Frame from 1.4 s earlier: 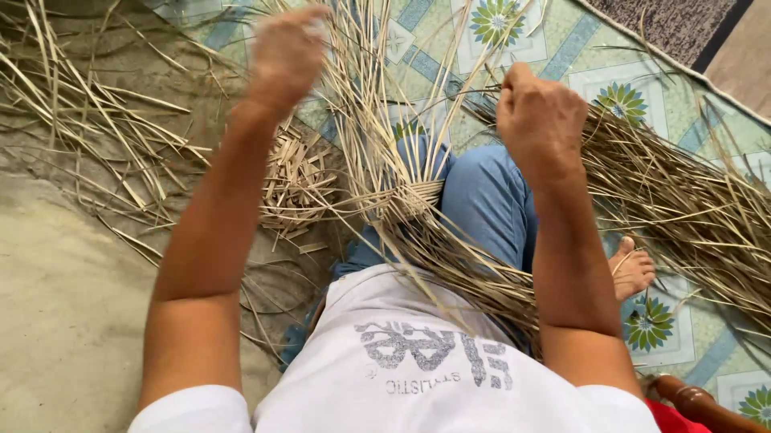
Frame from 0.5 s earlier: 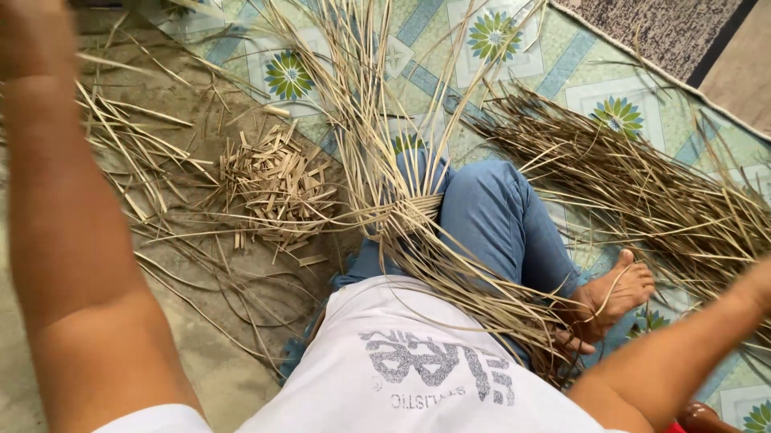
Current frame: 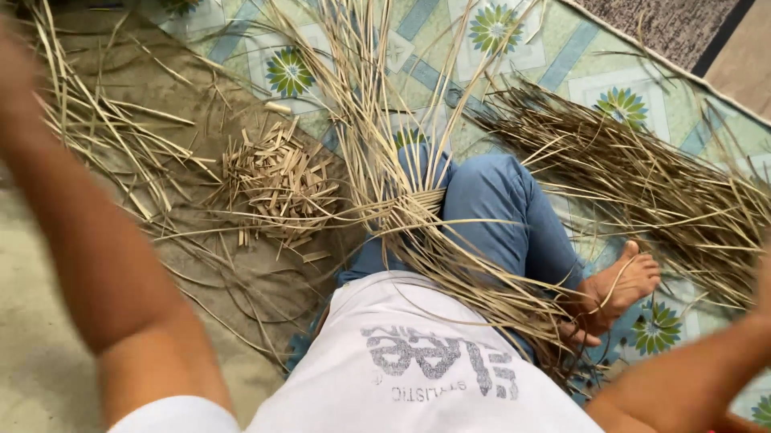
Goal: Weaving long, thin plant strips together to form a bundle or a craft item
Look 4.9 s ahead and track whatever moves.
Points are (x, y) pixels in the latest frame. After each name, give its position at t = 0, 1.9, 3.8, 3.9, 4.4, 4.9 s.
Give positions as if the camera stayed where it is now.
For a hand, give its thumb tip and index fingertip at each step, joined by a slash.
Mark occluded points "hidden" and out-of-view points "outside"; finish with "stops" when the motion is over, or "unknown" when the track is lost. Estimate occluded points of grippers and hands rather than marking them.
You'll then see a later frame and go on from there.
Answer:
long thin plant strip: hidden (197, 267) (390, 110) (448, 119) (411, 172) (386, 185)
left hand: (223, 31)/(218, 16) (86, 74)/(100, 66) (321, 84)/(320, 80) (407, 115)/(411, 112) (372, 165)/(372, 160) (344, 177)/(346, 169)
right hand: (735, 185)/(737, 177) (750, 235)/(751, 243) unknown

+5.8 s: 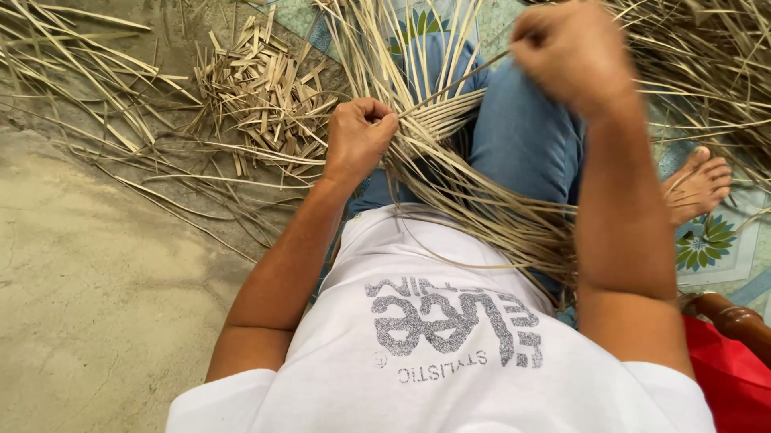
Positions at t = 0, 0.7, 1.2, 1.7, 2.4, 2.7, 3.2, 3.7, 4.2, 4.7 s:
partly woven plant-strip piece: (428, 123) (428, 128) (426, 138) (434, 141) (436, 138) (432, 142) (436, 155) (430, 167) (451, 148) (440, 143)
long thin plant strip: (448, 88) (435, 117) hidden hidden hidden hidden hidden hidden hidden hidden
left hand: (391, 124)/(394, 124) (409, 127)/(410, 129) (404, 125)/(415, 122) (413, 127)/(417, 127) (410, 130)/(414, 122) (410, 131)/(417, 120) (413, 132)/(418, 135) (418, 132)/(417, 143) (422, 139)/(419, 141) (401, 137)/(405, 141)
right hand: (522, 51)/(513, 41) (486, 96)/(465, 80) (420, 129)/(422, 121) (411, 118)/(408, 113) (426, 112)/(424, 107) (418, 117)/(414, 107) (434, 143)/(422, 134) (423, 136)/(426, 153) (681, 273)/(758, 270) (627, 13)/(615, 13)

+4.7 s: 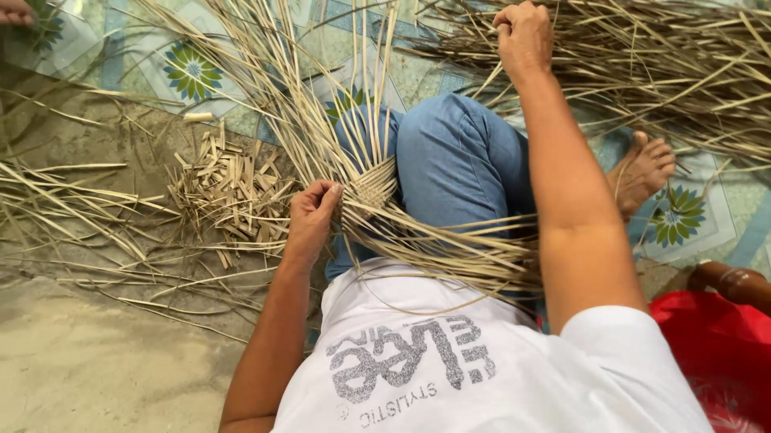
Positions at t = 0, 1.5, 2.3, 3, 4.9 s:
long thin plant strip: hidden (396, 11) (447, 4) (460, 20) (591, 312)
left hand: (339, 190)/(344, 191) (303, 196)/(299, 185) (354, 74)/(358, 73) (505, 88)/(515, 79) (94, 118)/(109, 106)
right hand: (507, 27)/(497, 30) (491, 42)/(492, 47) (347, 64)/(350, 52) (528, 87)/(533, 63) (716, 72)/(709, 74)

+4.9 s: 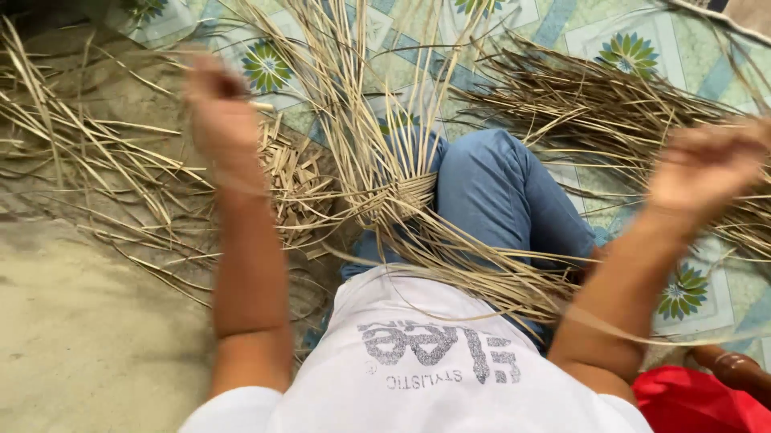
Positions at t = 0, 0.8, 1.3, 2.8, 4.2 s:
partly woven plant-strip piece: (400, 197) (400, 197) (400, 197) (389, 175) (397, 169)
long thin plant strip: (602, 327) (397, 43) (364, 102) (388, 154) hidden
left hand: (182, 69)/(195, 63) (273, 44)/(280, 35) (310, 88)/(316, 90) (373, 157)/(376, 161) (371, 163)/(382, 162)
right hand: (732, 140)/(726, 141) (507, 51)/(500, 58) unknown

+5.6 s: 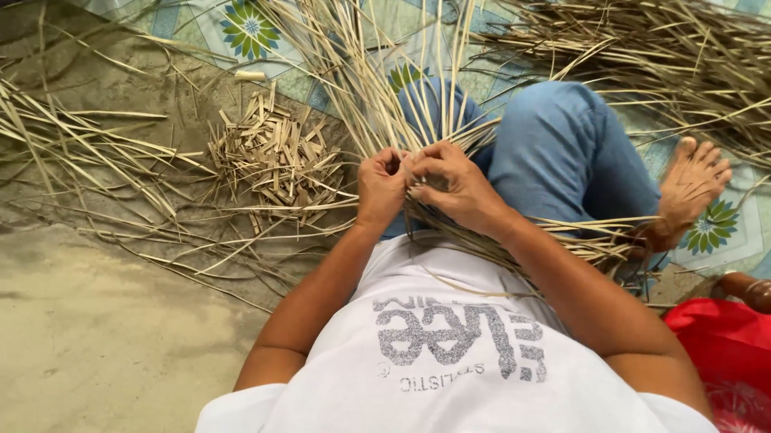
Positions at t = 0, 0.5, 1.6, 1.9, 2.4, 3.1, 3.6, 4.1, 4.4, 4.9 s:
partly woven plant-strip piece: (424, 174) (433, 170) (471, 163) (467, 163) (461, 167) (464, 141) (452, 147) (444, 152) (452, 143) (453, 143)
left hand: (413, 158)/(415, 163) (412, 166)/(416, 170) (415, 95)/(403, 69) (398, 118)/(382, 78) (369, 73)/(355, 64) (449, 142)/(439, 132) (434, 149)/(433, 142) (430, 141)/(430, 150) (424, 137)/(425, 155) (433, 143)/(431, 159)
right hand: (412, 192)/(409, 180) (744, 244)/(737, 257) (492, 197)/(490, 177) (480, 194)/(479, 188) (473, 188)/(469, 199) (485, 168)/(477, 162) (450, 131)/(449, 129) (449, 131)/(446, 133) (447, 171)/(447, 171) (456, 197)/(463, 194)

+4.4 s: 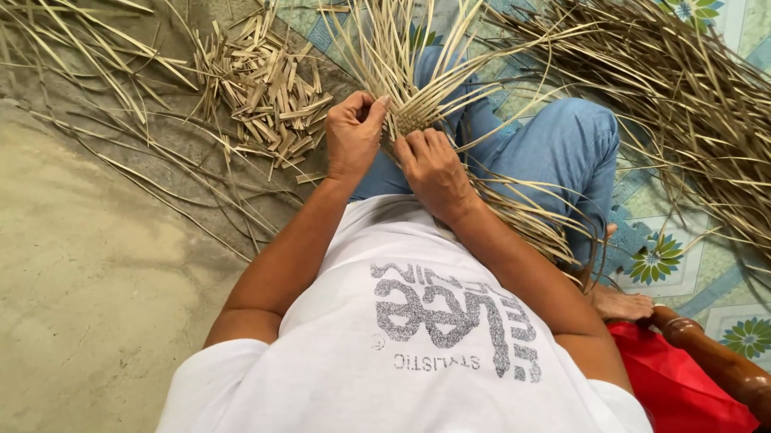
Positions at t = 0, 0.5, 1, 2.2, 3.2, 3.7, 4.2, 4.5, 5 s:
left hand: (386, 99)/(383, 119) (394, 108)/(388, 125) (395, 106)/(392, 115) (391, 110)/(390, 127) (392, 100)/(388, 123) (398, 106)/(388, 127) (387, 108)/(386, 119) (399, 118)/(399, 109) (401, 110)/(397, 120)
right hand: (400, 143)/(400, 143) (402, 174)/(410, 173) (419, 105)/(416, 102) (549, 272)/(555, 243) (419, 92)/(413, 89) (403, 154)/(400, 152) (488, 247)/(496, 248) (436, 100)/(423, 92) (425, 113)/(428, 107)

